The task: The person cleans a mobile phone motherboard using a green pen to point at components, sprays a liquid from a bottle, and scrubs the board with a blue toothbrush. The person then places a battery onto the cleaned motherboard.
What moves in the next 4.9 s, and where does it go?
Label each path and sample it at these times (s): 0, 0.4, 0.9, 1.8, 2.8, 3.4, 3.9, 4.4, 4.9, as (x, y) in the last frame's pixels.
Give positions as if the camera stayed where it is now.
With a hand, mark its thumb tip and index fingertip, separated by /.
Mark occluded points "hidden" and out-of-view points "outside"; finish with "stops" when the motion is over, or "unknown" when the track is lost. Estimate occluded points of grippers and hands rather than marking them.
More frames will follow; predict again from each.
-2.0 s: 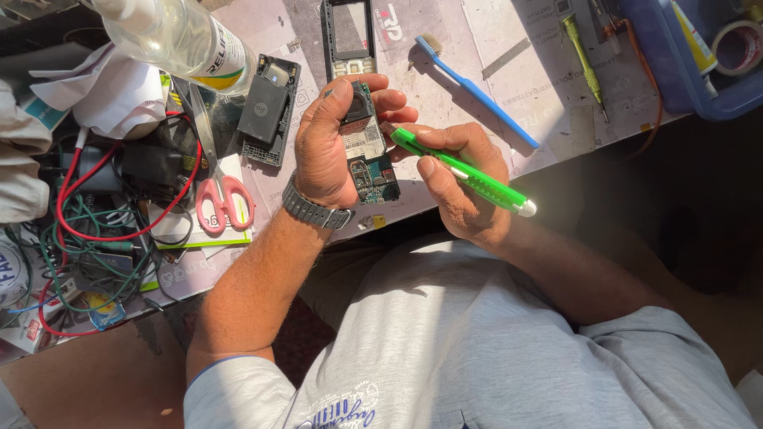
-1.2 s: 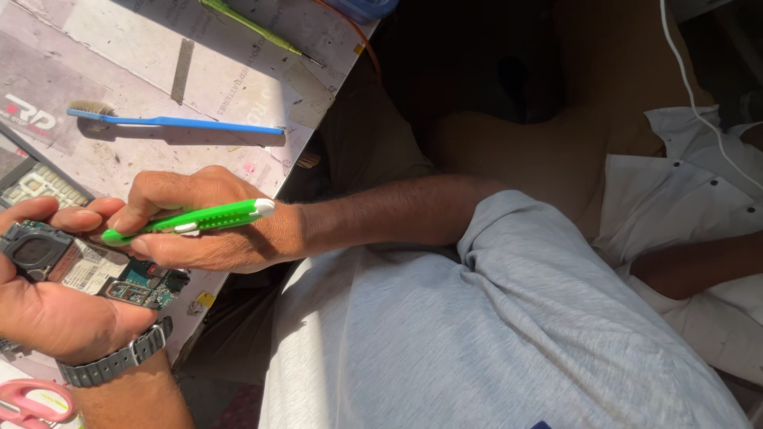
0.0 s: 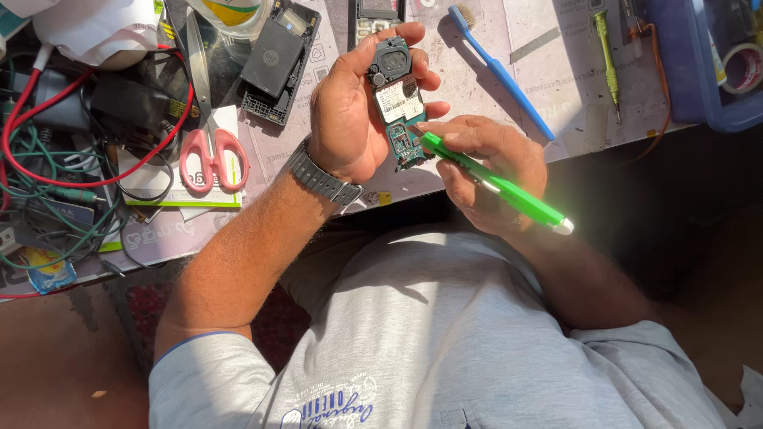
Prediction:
green phone motherboard: (399, 102) (406, 101) (417, 94) (418, 92) (415, 97) (409, 100) stops
green pen-shaped utility knife: (494, 181) (461, 189) (459, 188) (475, 188) (532, 158) (519, 154) (518, 138) (514, 155) (520, 138)
small metal shield plate with white label: (399, 101) (406, 100) (417, 93) (420, 90) (414, 94) (406, 97) stops
left hand: (362, 42)/(417, 32) (370, 42)/(413, 36) (383, 41)/(423, 32) (403, 111)/(432, 22) (386, 117)/(438, 10) (374, 38)/(427, 34) (376, 40)/(423, 41) (378, 43)/(426, 43) (384, 44)/(426, 44)
right hand: (437, 156)/(453, 133) (419, 157)/(421, 147) (429, 158)/(428, 150) (440, 158)/(443, 141) (481, 128)/(495, 105) (466, 131)/(478, 109) (471, 128)/(475, 110) (464, 132)/(475, 112) (469, 125)/(475, 106)

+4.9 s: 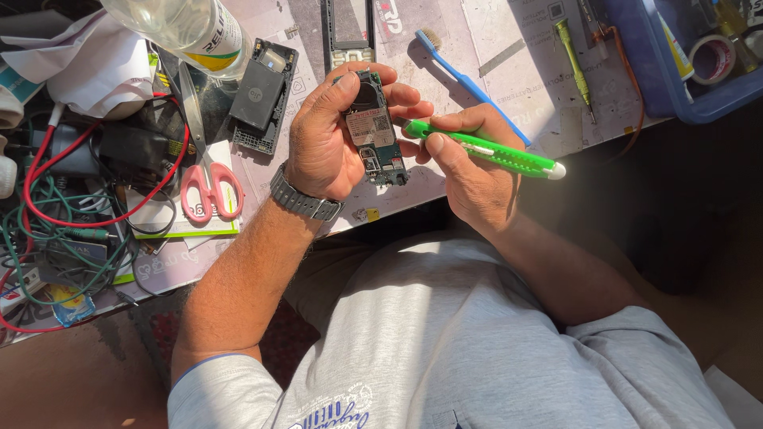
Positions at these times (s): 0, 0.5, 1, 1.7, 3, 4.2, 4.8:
green phone motherboard: (373, 129) (374, 129) (369, 127) (369, 126) (352, 112) (351, 114) (344, 109)
green pen-shaped utility knife: (482, 149) (480, 151) (476, 127) (468, 121) (506, 62) stops
small metal shield plate with white label: (370, 127) (372, 128) (365, 126) (366, 126) (347, 120) (425, 121) (410, 142)
left hand: (346, 79)/(386, 76) (353, 82)/(388, 78) (353, 82)/(383, 79) (356, 79)/(384, 79) (314, 70)/(361, 48) (311, 63)/(366, 42) (292, 63)/(347, 43)
right hand: (435, 142)/(439, 125) (436, 140)/(439, 123) (440, 123)/(435, 116) (441, 116)/(426, 117) (358, 141)/(384, 101) (472, 111)/(431, 100) (437, 143)/(429, 137)

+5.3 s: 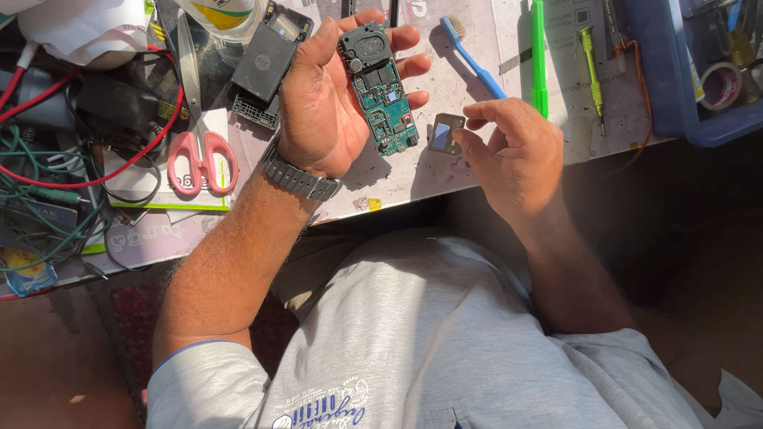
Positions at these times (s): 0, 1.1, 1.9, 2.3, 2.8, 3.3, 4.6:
green phone motherboard: (378, 89) (300, 125) (305, 142) (330, 145) (316, 201) stops
small metal shield plate with white label: (447, 135) (405, 183) (370, 192) stops
blue toothbrush: (486, 76) (486, 76) (486, 76) (486, 76) (486, 76) hidden (451, 47)
left hand: (318, 29)/(379, 14) (259, 44)/(307, 32) (311, 74)/(323, 67) (357, 86)/(348, 69) (306, 68)/(324, 29) (156, 164)/(295, 48) unknown
right hand: (455, 135)/(466, 114) (437, 149)/(443, 138) (411, 114)/(418, 85) (433, 96)/(446, 71) (485, 91)/(440, 5) (355, 162)/outside (478, 36)/(493, 37)

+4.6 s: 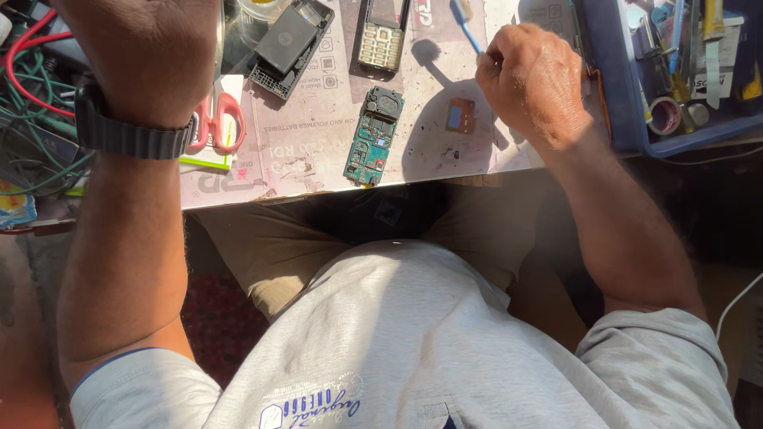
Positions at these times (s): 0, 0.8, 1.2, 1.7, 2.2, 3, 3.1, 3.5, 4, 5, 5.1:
green phone motherboard: (374, 136) (397, 117) (396, 122) (279, 146) (263, 146) (307, 112) (306, 110) (311, 108) (338, 100) (355, 98) (357, 96)
blue toothbrush: (483, 54) (484, 77) stops
clear plastic spray bottle: (259, 12) hidden hidden hidden hidden (407, 142) (406, 141) (416, 142) (465, 134) (504, 139) (505, 136)
right hand: (489, 64)/(499, 67) (434, 75)/(451, 49) (435, 47)/(449, 27) unknown

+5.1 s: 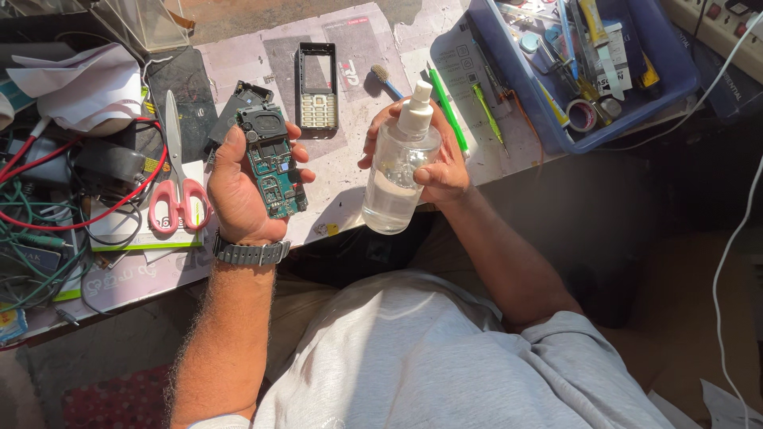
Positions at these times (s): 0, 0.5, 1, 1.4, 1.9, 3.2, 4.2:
green phone motherboard: (273, 162) (292, 159) (307, 169) stops
clear plastic spray bottle: (399, 167) (352, 215) (344, 217) (346, 215) (351, 214) (368, 195) (358, 218)
left hand: (230, 129)/(273, 124) (249, 130)/(286, 126) (273, 138)/(302, 137) (271, 141)/(305, 138) stops
right hand: (417, 174)/(395, 102) (349, 234)/(335, 161) (342, 240)/(317, 177) (343, 240)/(319, 172) (347, 233)/(325, 166) (356, 210)/(341, 146) (353, 236)/(332, 166)

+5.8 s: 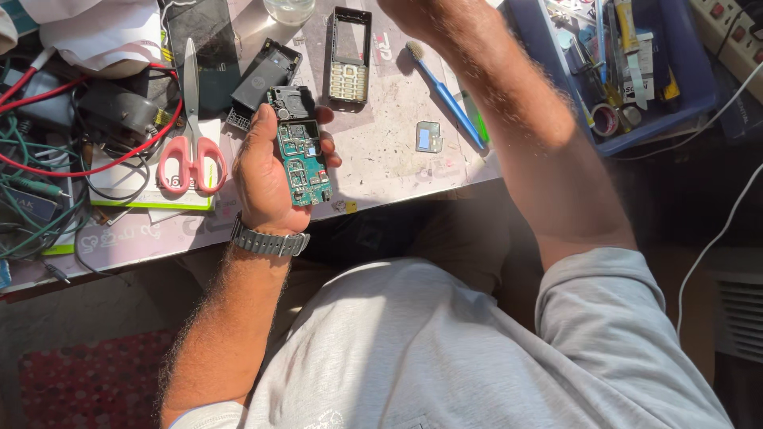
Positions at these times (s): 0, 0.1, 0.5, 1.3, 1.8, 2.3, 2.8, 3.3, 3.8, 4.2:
green phone motherboard: (299, 145) (300, 143) (325, 126) (340, 94) (352, 106) (363, 111) (362, 117) (356, 122) (361, 125) (358, 128)
blue toothbrush: (448, 98) (448, 98) (449, 60) (453, 157) (422, 137) (410, 145) (409, 154) (402, 151) (402, 153) (404, 157)
left hand: (260, 107)/(301, 105) (259, 104)/(305, 102) (275, 80)/(331, 81) (298, 42)/(360, 39) (294, 60)/(371, 56) (293, 61)/(377, 60) (290, 65)/(375, 61) (284, 67)/(373, 64) (284, 68)/(375, 70) (281, 72)/(370, 72)

